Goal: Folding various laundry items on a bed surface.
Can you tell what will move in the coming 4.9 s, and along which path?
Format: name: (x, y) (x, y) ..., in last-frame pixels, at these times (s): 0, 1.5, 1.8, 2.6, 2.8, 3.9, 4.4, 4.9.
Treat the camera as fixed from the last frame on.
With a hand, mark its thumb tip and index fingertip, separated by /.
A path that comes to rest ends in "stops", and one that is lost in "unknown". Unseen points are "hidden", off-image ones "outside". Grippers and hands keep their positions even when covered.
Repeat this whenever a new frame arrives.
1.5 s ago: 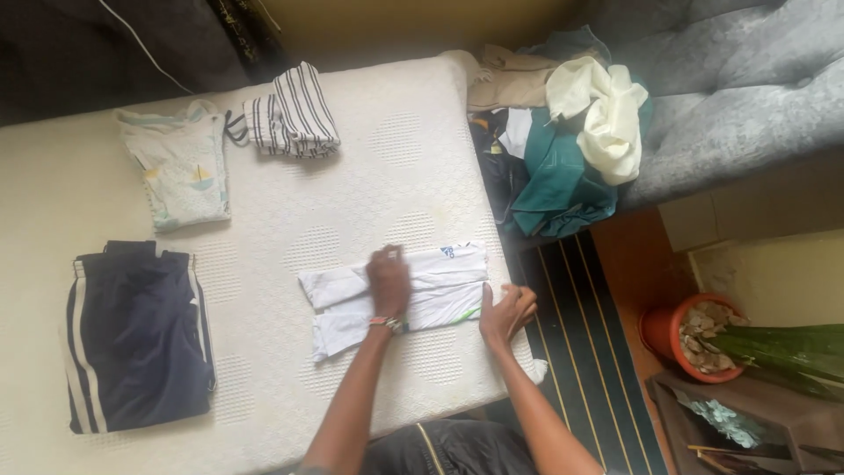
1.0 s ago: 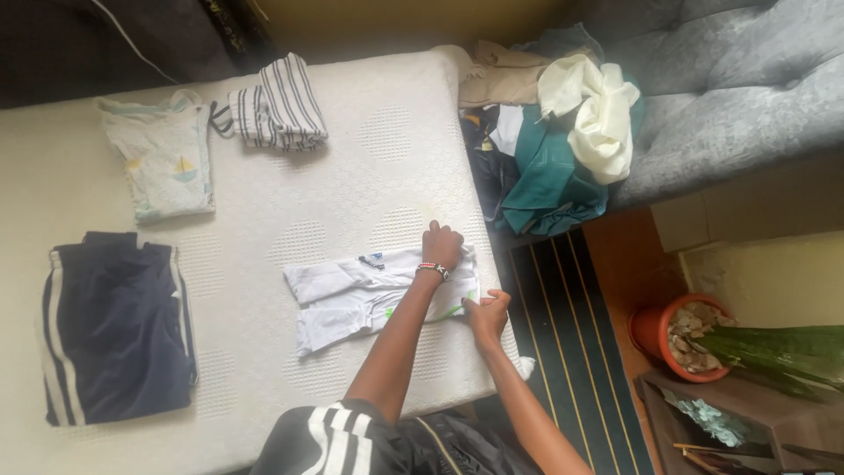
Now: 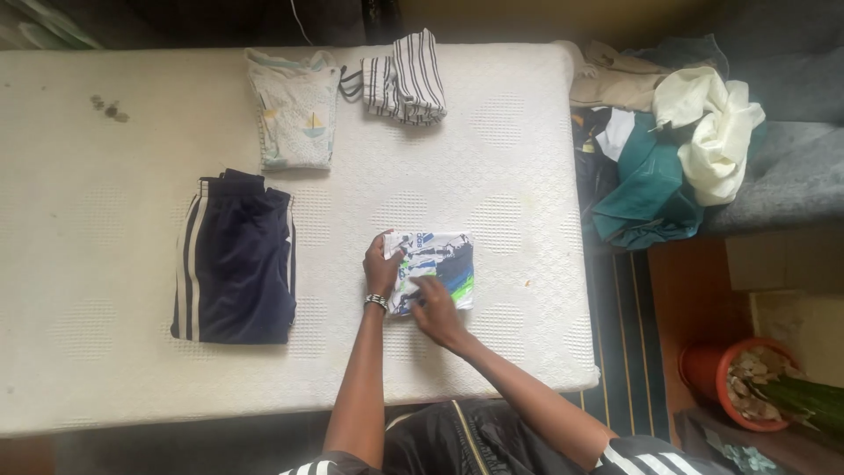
white T-shirt with blue and green print: (429, 270) (427, 272) (425, 274) (429, 273) (427, 273) (392, 260) (300, 99) (287, 109)
left hand: (404, 252)/(394, 231) (444, 264)/(430, 233) (443, 267)/(429, 236) (440, 267)/(424, 238) (437, 264)/(417, 238) (352, 253)/(356, 236) (267, 112)/(246, 77) (334, 148)/(304, 123)
right hand: (416, 309)/(408, 282) (456, 305)/(464, 258) (464, 311)/(467, 290) (475, 291)/(480, 276) (452, 263)/(465, 254) (411, 272)/(423, 232) (337, 119)/(337, 91) (365, 168)/(370, 152)

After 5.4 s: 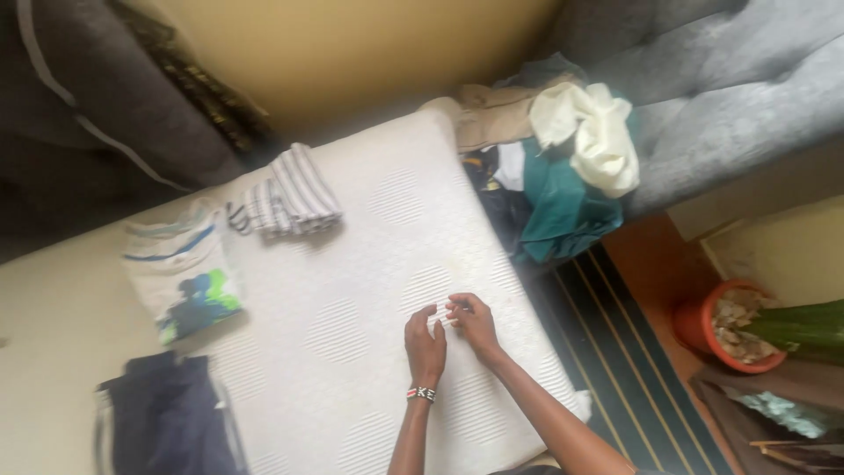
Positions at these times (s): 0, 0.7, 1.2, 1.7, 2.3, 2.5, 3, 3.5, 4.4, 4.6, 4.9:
beige cargo shorts: (494, 115) (478, 119) (548, 141) (553, 218) (395, 314) (356, 327) (382, 347) (371, 348) (358, 344) (362, 340) (373, 352)
left hand: (437, 321)/(431, 306) (522, 256)/(522, 246) (522, 194)/(531, 191) (538, 255)/(543, 237) (302, 336)/(305, 308) (241, 394)/(253, 339) (373, 448)/(358, 463) (429, 399)/(424, 389) (376, 445)/(362, 424) (376, 444)/(365, 424) (438, 434)/(437, 396)
right hand: (453, 307)/(449, 297) (497, 129)/(495, 131) (577, 188)/(578, 182) (623, 204)/(570, 206) (496, 305)/(467, 256) (485, 331)/(463, 291) (469, 379)/(462, 388) (468, 329)/(457, 324) (414, 264)/(412, 274) (425, 267)/(435, 252) (444, 247)/(436, 253)

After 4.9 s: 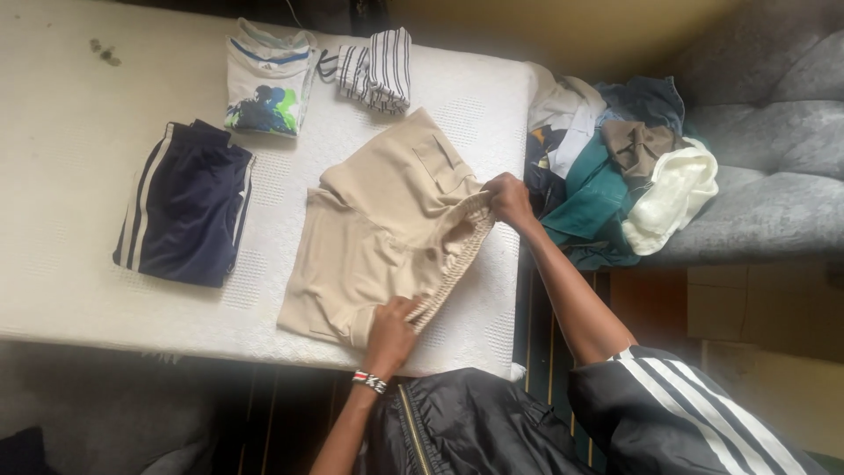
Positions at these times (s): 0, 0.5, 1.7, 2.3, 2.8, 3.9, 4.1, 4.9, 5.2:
beige cargo shorts: (389, 237) (418, 228) (423, 266) (435, 228) (454, 232) (418, 185) (408, 250) (415, 270) (413, 267)
left hand: (403, 325)/(419, 298) (371, 301)/(340, 286) (297, 316)/(294, 294) (372, 147)/(371, 141) (437, 139)/(434, 132) (296, 185)/(298, 181) (305, 269)/(309, 277) (404, 287)/(397, 255) (353, 273)/(342, 240)
right hand: (497, 192)/(486, 194) (527, 223)/(532, 208) (471, 389)/(473, 358) (517, 277)/(516, 277) (527, 254)/(528, 262) (504, 232)/(504, 230) (476, 303)/(469, 288) (442, 297)/(456, 266) (457, 302)/(479, 271)

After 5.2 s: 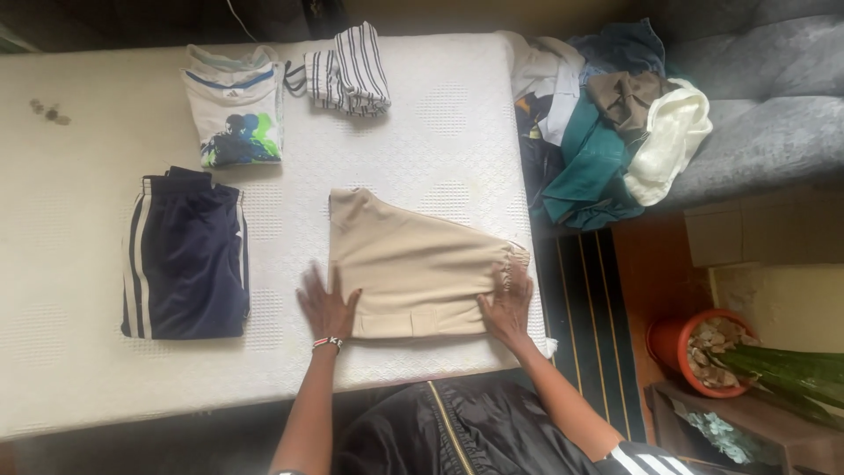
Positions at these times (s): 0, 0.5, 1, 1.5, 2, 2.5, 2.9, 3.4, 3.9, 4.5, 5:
left hand: (363, 293)/(344, 264) (351, 320)/(335, 332) (346, 327)/(339, 332) (343, 336)/(333, 331) (350, 298)/(328, 282) (375, 200)/(374, 197) (346, 246)/(366, 239) (395, 268)/(389, 239) (380, 247)/(390, 237) (352, 272)/(366, 231) (386, 277)/(365, 231)
right hand: (475, 299)/(491, 265) (498, 308)/(519, 317) (509, 313)/(508, 290) (511, 319)/(516, 289) (498, 323)/(506, 286) (514, 325)/(516, 291) (508, 321)/(515, 295) (508, 321)/(513, 295) (429, 249)/(427, 226) (453, 259)/(435, 243) (435, 292)/(444, 249)

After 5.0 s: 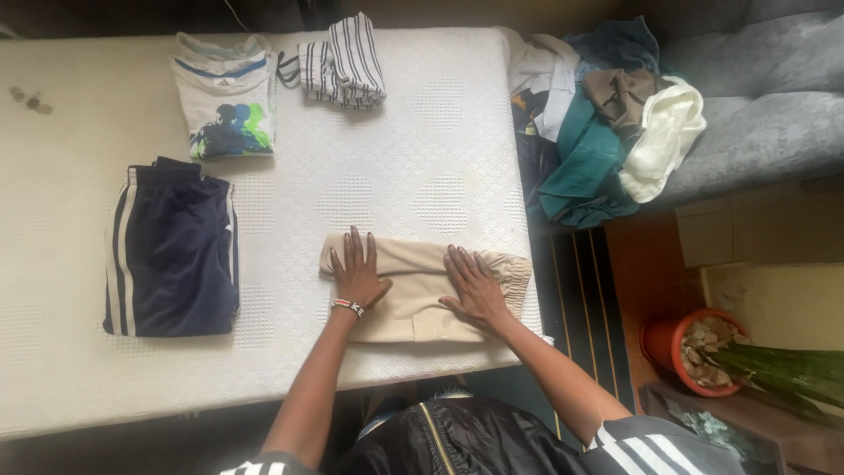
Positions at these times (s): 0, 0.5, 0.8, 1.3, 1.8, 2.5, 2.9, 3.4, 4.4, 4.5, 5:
beige cargo shorts: (422, 290) (433, 293) (426, 297) (429, 289) (387, 287) (382, 288) (382, 289) (377, 288) (389, 292) (391, 298) (392, 309)
left hand: (389, 282)/(368, 235) (427, 282)/(412, 245) (479, 294)/(464, 253) (475, 282)/(465, 253) (364, 269)/(388, 256) (348, 309)/(342, 288) (346, 310)/(334, 293) (384, 274)/(377, 242) (369, 295)/(355, 308) (364, 300)/(360, 302) (361, 327)/(359, 309)
right hand: (439, 297)/(448, 254) (488, 277)/(518, 246) (499, 301)/(531, 304) (498, 307)/(495, 295) (369, 300)/(383, 286) (406, 342)/(411, 308) (424, 337)/(408, 322) (384, 277)/(388, 244) (415, 308)/(418, 310) (419, 310)/(420, 303) (420, 327)/(427, 295)

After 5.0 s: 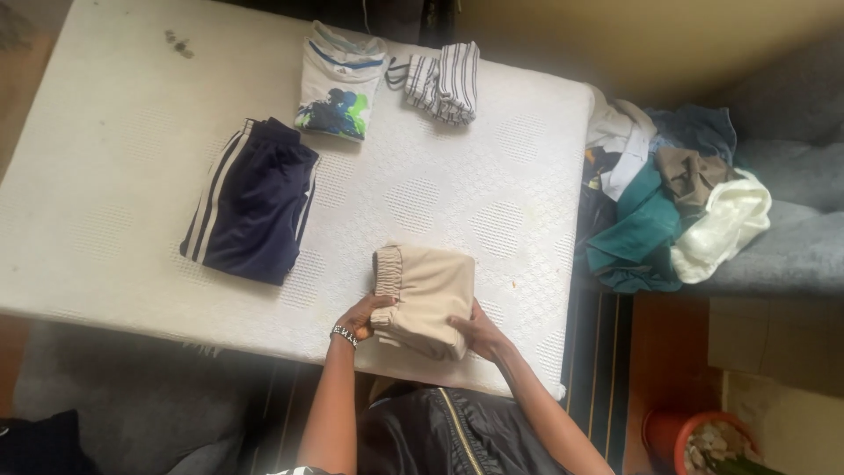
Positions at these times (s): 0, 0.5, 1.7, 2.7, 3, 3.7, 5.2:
beige cargo shorts: (423, 298) (423, 299) (141, 247) (78, 217) stops
plain white garment: (625, 142) (625, 142) (625, 142) (625, 142) (625, 142) (625, 142) (517, 224)
left hand: (395, 302)/(395, 287) (386, 310)/(403, 301) (126, 283)/(124, 278) (272, 261)/(260, 251) (410, 274)/(409, 268) (503, 265)/(502, 261) (479, 197)/(515, 192)
right hand: (449, 318)/(461, 295) (449, 327)/(460, 274) (162, 229)/(177, 210) (328, 266)/(338, 255) (446, 293)/(451, 285) (549, 231)/(550, 224) (516, 293)/(554, 270)

